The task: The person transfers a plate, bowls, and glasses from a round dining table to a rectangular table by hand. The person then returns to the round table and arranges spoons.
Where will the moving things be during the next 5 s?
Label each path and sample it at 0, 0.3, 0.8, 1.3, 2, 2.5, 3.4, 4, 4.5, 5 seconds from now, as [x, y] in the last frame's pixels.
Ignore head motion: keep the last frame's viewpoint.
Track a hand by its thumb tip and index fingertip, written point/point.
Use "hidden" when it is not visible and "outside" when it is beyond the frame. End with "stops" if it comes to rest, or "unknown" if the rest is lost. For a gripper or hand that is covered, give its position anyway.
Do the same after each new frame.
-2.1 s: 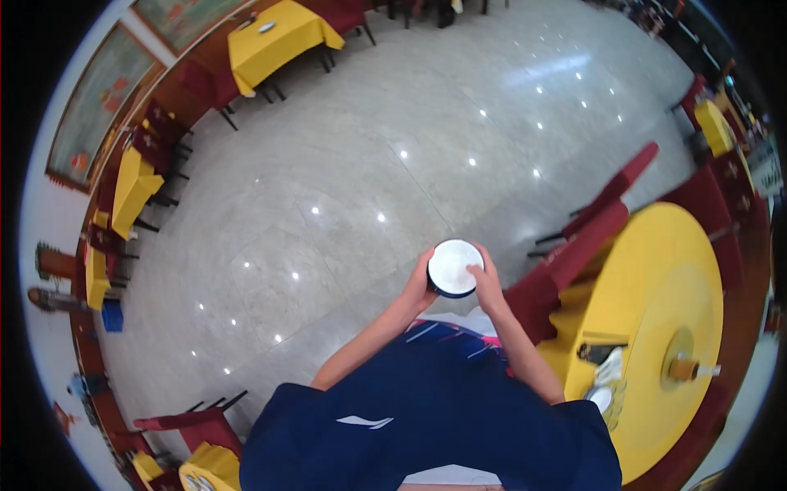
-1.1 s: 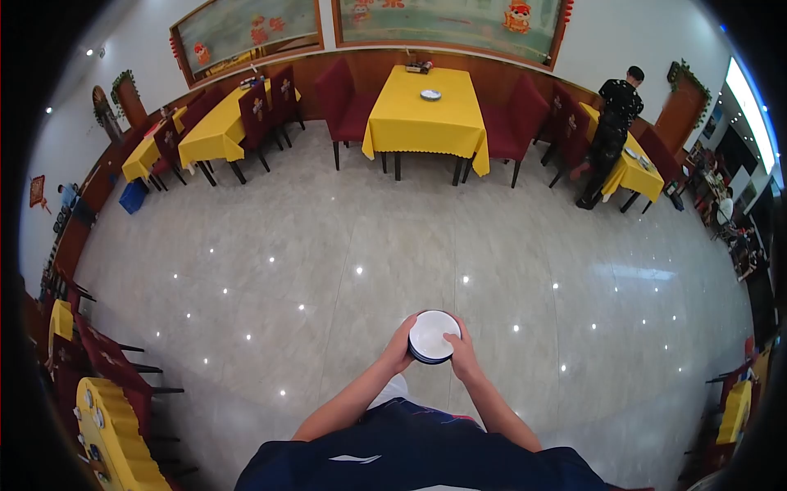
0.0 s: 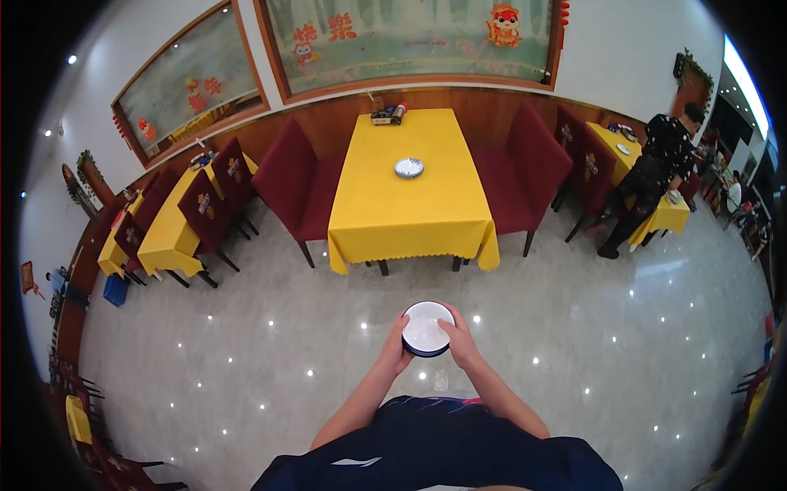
stack of blue-rimmed white bowls: [428, 329] [427, 261] [390, 190] [383, 165] [382, 168] [381, 168] hidden hidden hidden hidden
left hand: [404, 317]/[414, 312] [407, 250]/[417, 251] [379, 183]/[383, 183] [374, 158]/[377, 158] [377, 161]/[379, 162] [376, 162]/[378, 163] [450, 286]/[450, 294] [423, 469]/[418, 473] outside outside
right hand: [439, 322]/[436, 306] [437, 249]/[433, 240] [403, 180]/[402, 179] [389, 162]/[389, 171] [387, 169]/[387, 176] [385, 166]/[393, 175] [397, 365]/[396, 356] [322, 474]/[332, 472] outside outside

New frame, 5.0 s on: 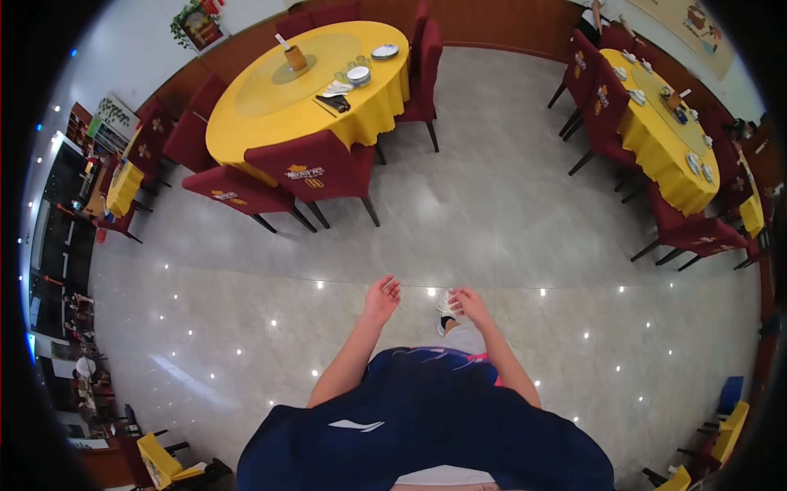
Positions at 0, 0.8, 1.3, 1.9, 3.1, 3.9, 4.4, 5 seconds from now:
small clear drinking glass: hidden [365, 63] [365, 63] [363, 62] [395, 55] [394, 58] stops
small clear drinking glass: hidden [358, 67] [358, 67] [358, 67] [388, 47] [387, 50] stops
left hand: [383, 278]/[391, 275] [364, 137]/[370, 138] [335, 103]/[339, 103] [346, 88]/[348, 92] [347, 66]/[350, 60] stops
right hand: [457, 293]/[451, 293] [421, 118]/[420, 119] [377, 60]/[375, 55] [362, 62]/[354, 58] [386, 42]/[390, 42] [385, 45]/[389, 45] stops

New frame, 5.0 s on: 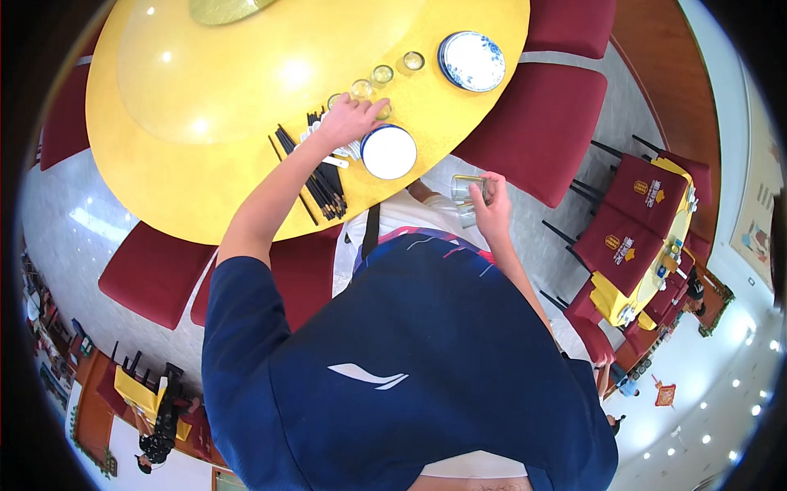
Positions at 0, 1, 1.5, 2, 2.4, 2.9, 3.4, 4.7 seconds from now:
small clear drinking glass: [469, 214] [448, 211] [500, 165] [511, 130] [503, 202] [389, 406] [351, 462] [322, 473]
small clear drinking glass: [466, 188] [425, 191] [459, 160] [472, 143] [466, 208] [373, 382] [348, 447] [319, 468]
small clear drinking glass: [380, 109] [383, 140] [415, 108] [418, 122] [407, 173] [345, 347] [352, 423] [338, 464]
small clear drinking glass: hidden [371, 172] [415, 147] [432, 150] [429, 211] [376, 366] [368, 427] [342, 467]
left hand: [383, 124]/[386, 101] [350, 154]/[368, 143] [408, 113]/[422, 93] [404, 109]/[425, 105] [387, 167]/[419, 160] [331, 374]/[343, 358] [351, 436]/[346, 435] [343, 471]/[337, 471]
right hand: [472, 186]/[482, 178] [420, 184]/[400, 151] [454, 153]/[426, 123] [463, 136]/[434, 126] [457, 214]/[417, 196] [379, 400]/[356, 390] [347, 455]/[350, 447] [318, 472]/[324, 471]

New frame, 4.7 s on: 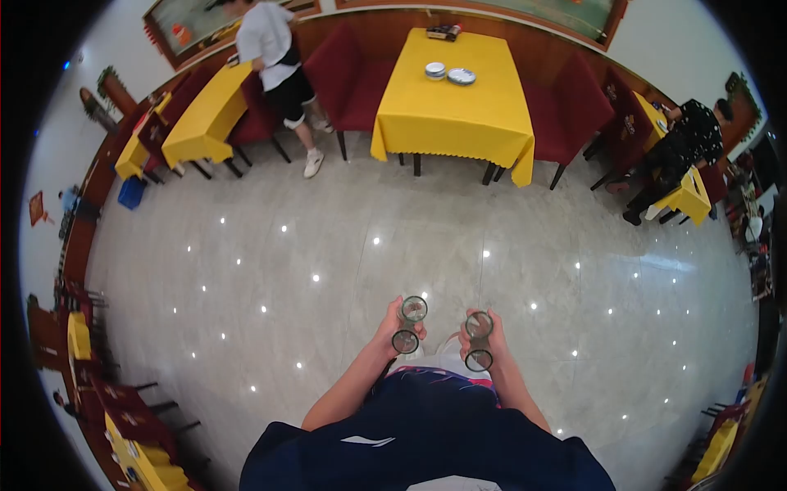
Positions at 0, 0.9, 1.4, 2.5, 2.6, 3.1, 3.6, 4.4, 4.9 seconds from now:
small clear drinking glass: [478, 358] [494, 129] [485, 86] hidden hidden [497, 81] [488, 80] [488, 80] hidden
small clear drinking glass: [478, 325] [491, 125] [486, 85] [488, 75] [488, 75] [488, 75] [488, 75] [488, 75] hidden
small clear drinking glass: [413, 309] [464, 130] [460, 92] [480, 73] [480, 74] [480, 74] [480, 74] [480, 74] hidden
small clear drinking glass: [405, 341] [464, 136] [457, 93] hidden hidden [480, 81] [481, 79] [481, 79] hidden
left hand: [398, 296]/[419, 308] [458, 109]/[466, 119] [461, 77]/[455, 81] [485, 70]/[481, 63] [486, 73]/[483, 67] [482, 79]/[482, 72] [482, 77]/[478, 69] [479, 103]/[479, 106] [509, 199]/[507, 202]
right hand: [489, 309]/[468, 313] [500, 111]/[491, 118] [486, 77]/[493, 81] [491, 76]/[495, 71] [491, 79]/[495, 72] [496, 84]/[500, 79] [491, 85]/[497, 84] [484, 184]/[484, 191] [404, 305]/[406, 308]

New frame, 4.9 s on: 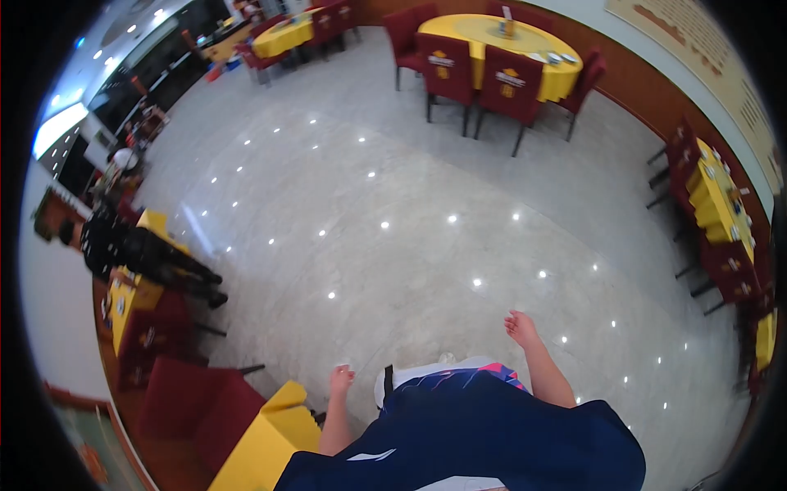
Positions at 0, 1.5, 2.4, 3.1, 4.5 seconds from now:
left hand: [347, 367]/[348, 367] [534, 125]/[531, 130] [529, 91]/[529, 95] [576, 93]/[573, 96] [544, 52]/[546, 54]
right hand: [511, 314]/[507, 313] [620, 212]/[617, 214] [553, 50]/[554, 51] [541, 56]/[542, 58] [557, 50]/[554, 49]

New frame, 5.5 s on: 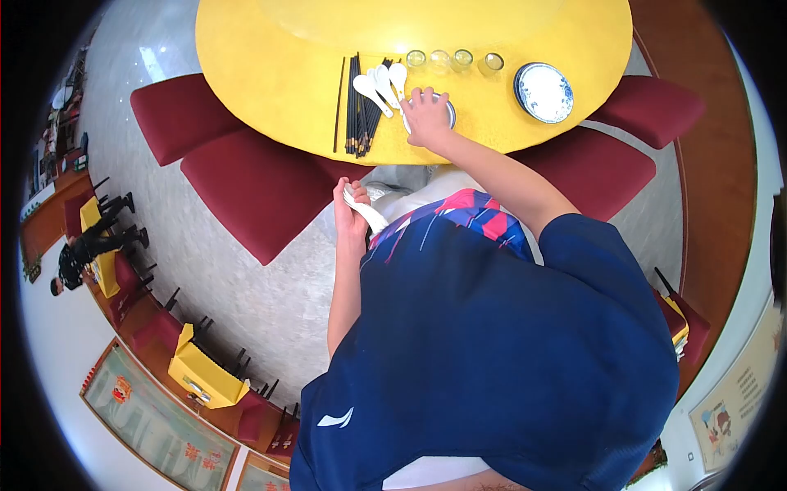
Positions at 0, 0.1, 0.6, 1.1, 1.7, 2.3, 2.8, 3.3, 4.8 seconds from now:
stack of blue-rimmed white bowls: [430, 113] [433, 112] [446, 109] [487, 97] stops
bunch of white ceramic spoons: [365, 211] [365, 211] [363, 215] [360, 216] [353, 231] [341, 251] [339, 250] [337, 251] [340, 244]
bunch of white ceramic spoons: [381, 87] [381, 87] [381, 87] [381, 87] [381, 87] [382, 85] [376, 82] [371, 82] [410, 90]
left hand: [341, 179]/[346, 180] [340, 179]/[345, 180] [338, 184]/[343, 183] [336, 183]/[341, 183] [326, 197]/[331, 196] [311, 225]/[315, 223] [312, 223]/[316, 221] [308, 226]/[313, 223] [315, 214]/[320, 212]
right hand: [414, 135]/[408, 102] [419, 131]/[412, 100] [428, 129]/[428, 97] [462, 106]/[469, 79] [396, 105]/[412, 94] [395, 101]/[405, 99] [384, 93]/[394, 91] [384, 98]/[393, 93] [418, 116]/[426, 113]

